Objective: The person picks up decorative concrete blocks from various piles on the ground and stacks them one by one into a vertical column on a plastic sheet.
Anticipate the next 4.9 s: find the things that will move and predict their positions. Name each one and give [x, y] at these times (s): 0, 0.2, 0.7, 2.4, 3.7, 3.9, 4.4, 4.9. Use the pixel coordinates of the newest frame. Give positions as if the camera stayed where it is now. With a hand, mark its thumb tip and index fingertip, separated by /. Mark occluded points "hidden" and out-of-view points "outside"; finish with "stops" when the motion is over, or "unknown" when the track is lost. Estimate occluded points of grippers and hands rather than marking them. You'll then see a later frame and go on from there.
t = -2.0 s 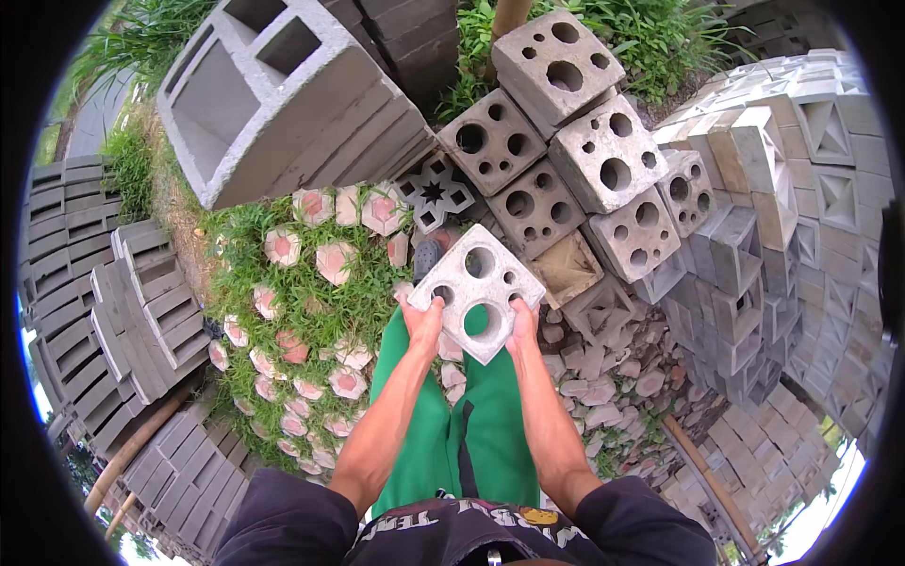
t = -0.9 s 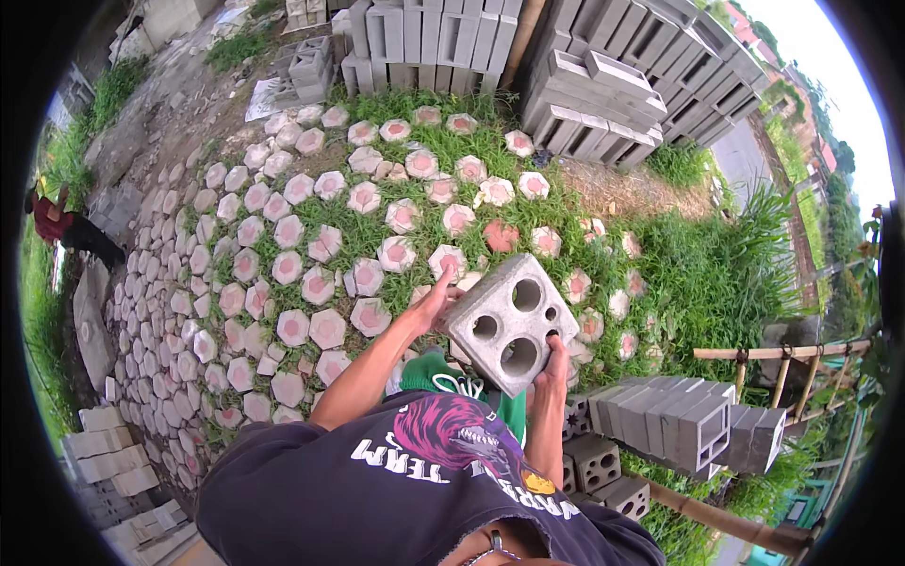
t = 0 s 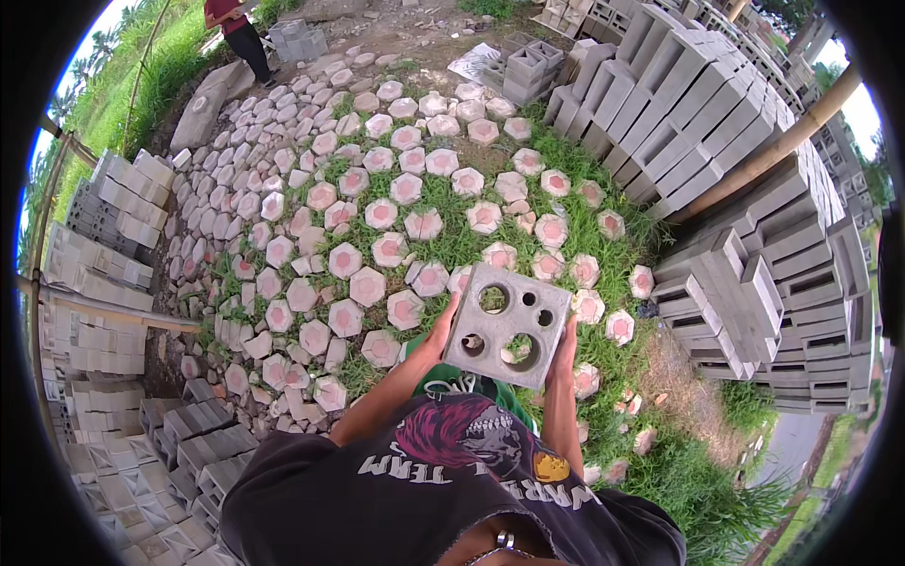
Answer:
concrete block with round holes: [508, 325] [513, 304] [514, 208] [465, 24] outside outside [491, 9] [477, 42]
left hand: [454, 294]/[480, 304] [466, 274]/[482, 284] [481, 179]/[488, 200] [441, 13]/[449, 24] outside outside [498, 6]/[492, 14] [481, 43]/[473, 47]
right hand: [571, 315]/[550, 306] [574, 290]/[549, 285] [571, 194]/[548, 195] [488, 18]/[485, 27] outside/[495, 8] outside/[502, 8] [490, 17]/[491, 24] [472, 51]/[469, 59]

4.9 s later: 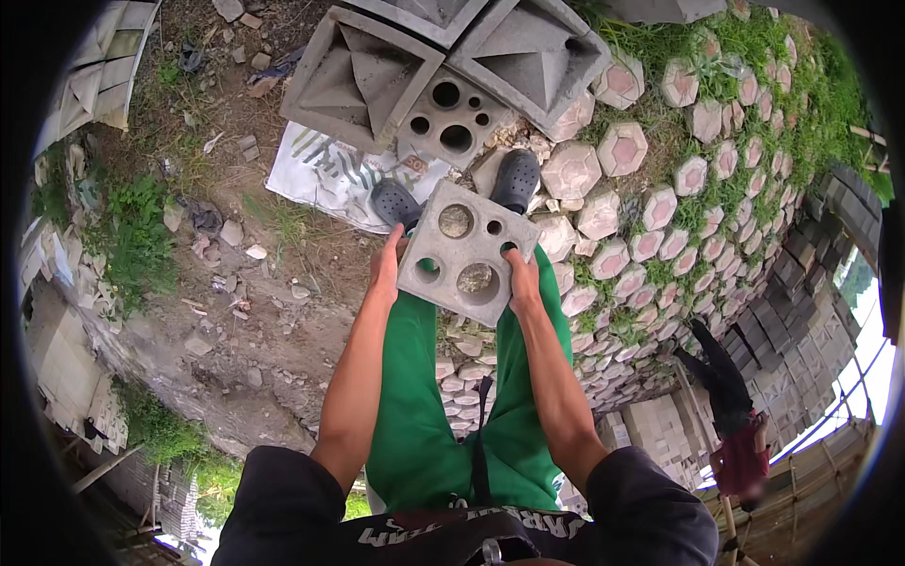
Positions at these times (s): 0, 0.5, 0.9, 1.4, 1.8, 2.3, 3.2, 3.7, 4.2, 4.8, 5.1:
concrete block with round holes: [467, 252] [472, 165] [471, 159] [469, 156] [465, 133] [462, 125] [477, 141] [477, 141] [477, 141] hidden hidden
left hand: [402, 226]/[421, 238] [410, 158]/[414, 160] [401, 151]/[398, 146] [400, 164]/[412, 158] [416, 139]/[438, 127] [415, 130]/[436, 122] [574, 326]/[578, 299] [749, 399]/[723, 358] [786, 353]/[768, 364] [864, 279]/[853, 279] [859, 271]/[851, 268]
right hand: [509, 252]/[513, 243] [512, 172]/[509, 167] [503, 166]/[503, 158] [501, 166]/[501, 156] [501, 142]/[498, 131] [517, 125]/[497, 116] [589, 369]/[578, 314] [708, 353]/[697, 332] [761, 357]/[751, 338] [817, 337]/[807, 323] [836, 317]/[828, 303]

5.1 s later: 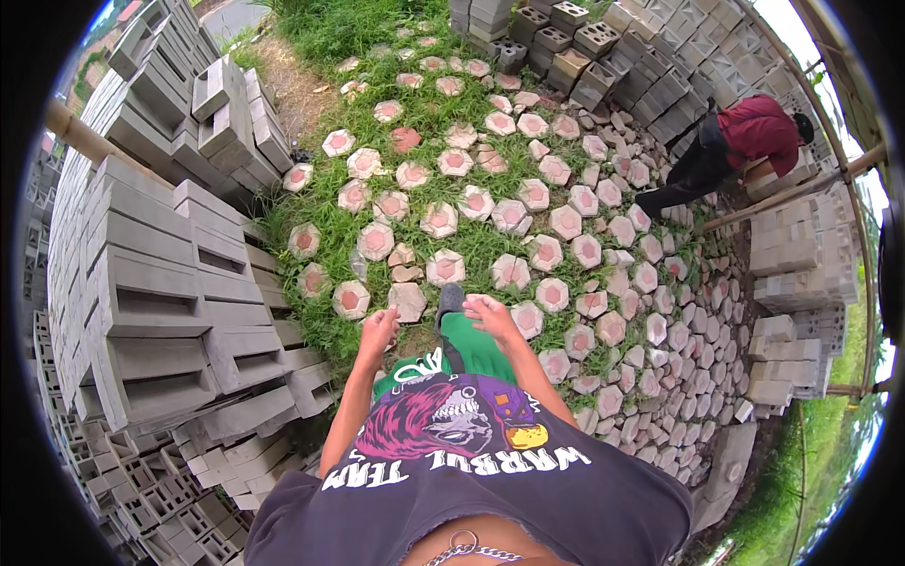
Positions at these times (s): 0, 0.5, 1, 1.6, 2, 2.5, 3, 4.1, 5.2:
concrete block with triangular pattern: [597, 79] [597, 79] [597, 79] [597, 79] [597, 79] [597, 79] [597, 79] [596, 85] [616, 46]
left hand: [395, 305]/[401, 316] [429, 200]/[430, 214] [455, 91]/[452, 104] [469, 69]/[465, 81] [508, 28]/[505, 37] [551, 20]/[546, 28] [567, 19]/[559, 25] [586, 81]/[576, 82] [606, 49]/[596, 50]
right hand: [471, 300]/[469, 300] [503, 200]/[497, 203] [511, 115]/[507, 120] [515, 92]/[514, 102] [559, 48]/[557, 55] [588, 56]/[586, 65] [600, 43]/[598, 51] [604, 85]/[609, 95] [628, 53]/[626, 64]

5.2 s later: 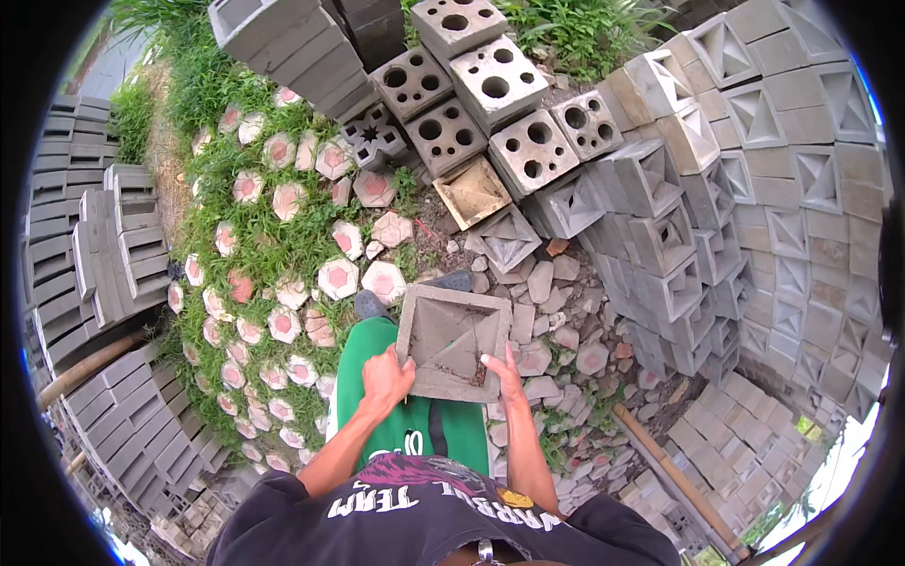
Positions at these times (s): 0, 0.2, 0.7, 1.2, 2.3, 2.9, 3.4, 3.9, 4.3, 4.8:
concrete block with triangular pattern: [454, 342] [420, 359] [263, 432] [249, 429] [182, 419] [189, 479] [200, 498] [207, 513] [217, 520] [244, 548]
left hand: [409, 362]/[392, 349] [385, 380]/[369, 370] [230, 460]/[231, 432] [227, 440]/[237, 410] [199, 449]/[198, 425] [211, 498]/[206, 476] [227, 514]/[223, 494] [235, 525]/[230, 507] [241, 530]/[238, 512] [266, 557]/[263, 540]
right hand: [487, 357]/[501, 335] [461, 369]/[478, 329] [304, 459]/[289, 385] [254, 412]/[244, 377] [160, 386]/[173, 382] [167, 456]/[175, 452] [184, 486]/[192, 481] [193, 508]/[199, 500] [201, 514]/[207, 507] [229, 542]/[234, 534]

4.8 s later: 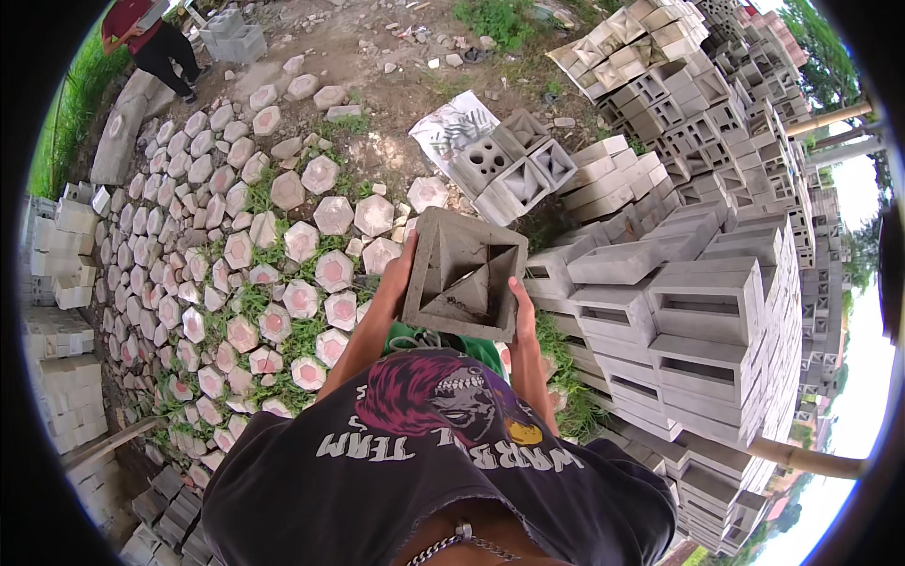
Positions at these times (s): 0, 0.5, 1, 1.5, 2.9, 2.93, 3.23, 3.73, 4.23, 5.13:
concrete block with triangular pattern: [467, 275] [471, 154] [513, 82] [556, 89] [550, 154] [553, 153] [566, 153] stops
left hand: [409, 235]/[422, 262] [406, 138]/[426, 149] unknown
right hand: [514, 280]/[500, 275] [505, 161]/[497, 169] [539, 101]/[527, 113] [564, 109]/[563, 140] [548, 178]/[553, 189] [552, 177]/[557, 187] [568, 176]/[572, 178] [566, 174]/[568, 180] [564, 175]/[563, 180] [504, 275]/[489, 276]

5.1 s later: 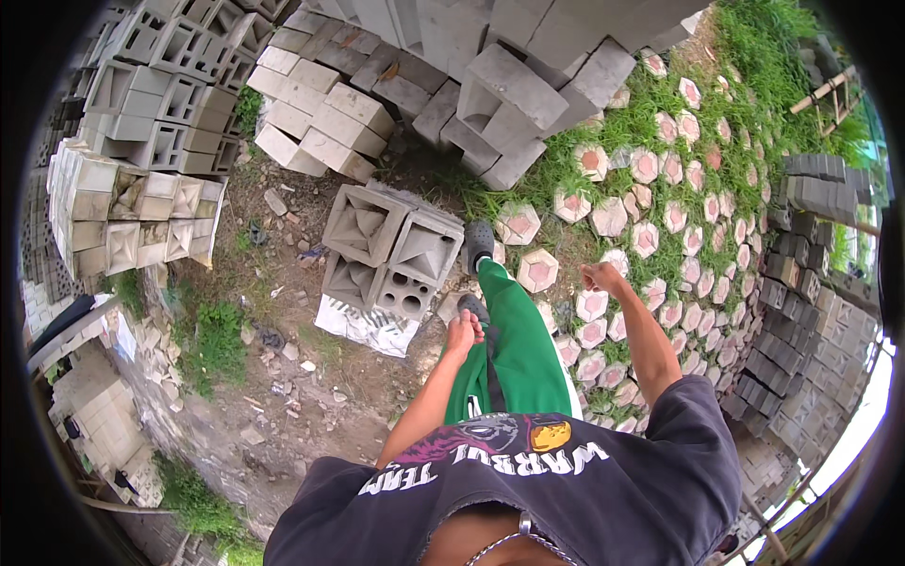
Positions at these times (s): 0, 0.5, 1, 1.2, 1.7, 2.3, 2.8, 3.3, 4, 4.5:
left hand: [466, 306]/[476, 322] [427, 337]/[439, 364] [484, 335]/[495, 326] [542, 332]/[559, 325] [662, 282]/[652, 274] [730, 227]/[708, 233] [754, 206]/[751, 207] [786, 232]/[782, 224] [794, 269]/[791, 268] [814, 267]/[810, 256]
right hand: [580, 265]/[587, 281] [462, 338]/[463, 342] [534, 325]/[534, 349] [573, 313]/[563, 326] [683, 261]/[664, 283] [732, 251]/[716, 261] [738, 248]/[731, 248] [784, 256]/[772, 258] [779, 289]/[776, 287] [800, 282]/[793, 279]

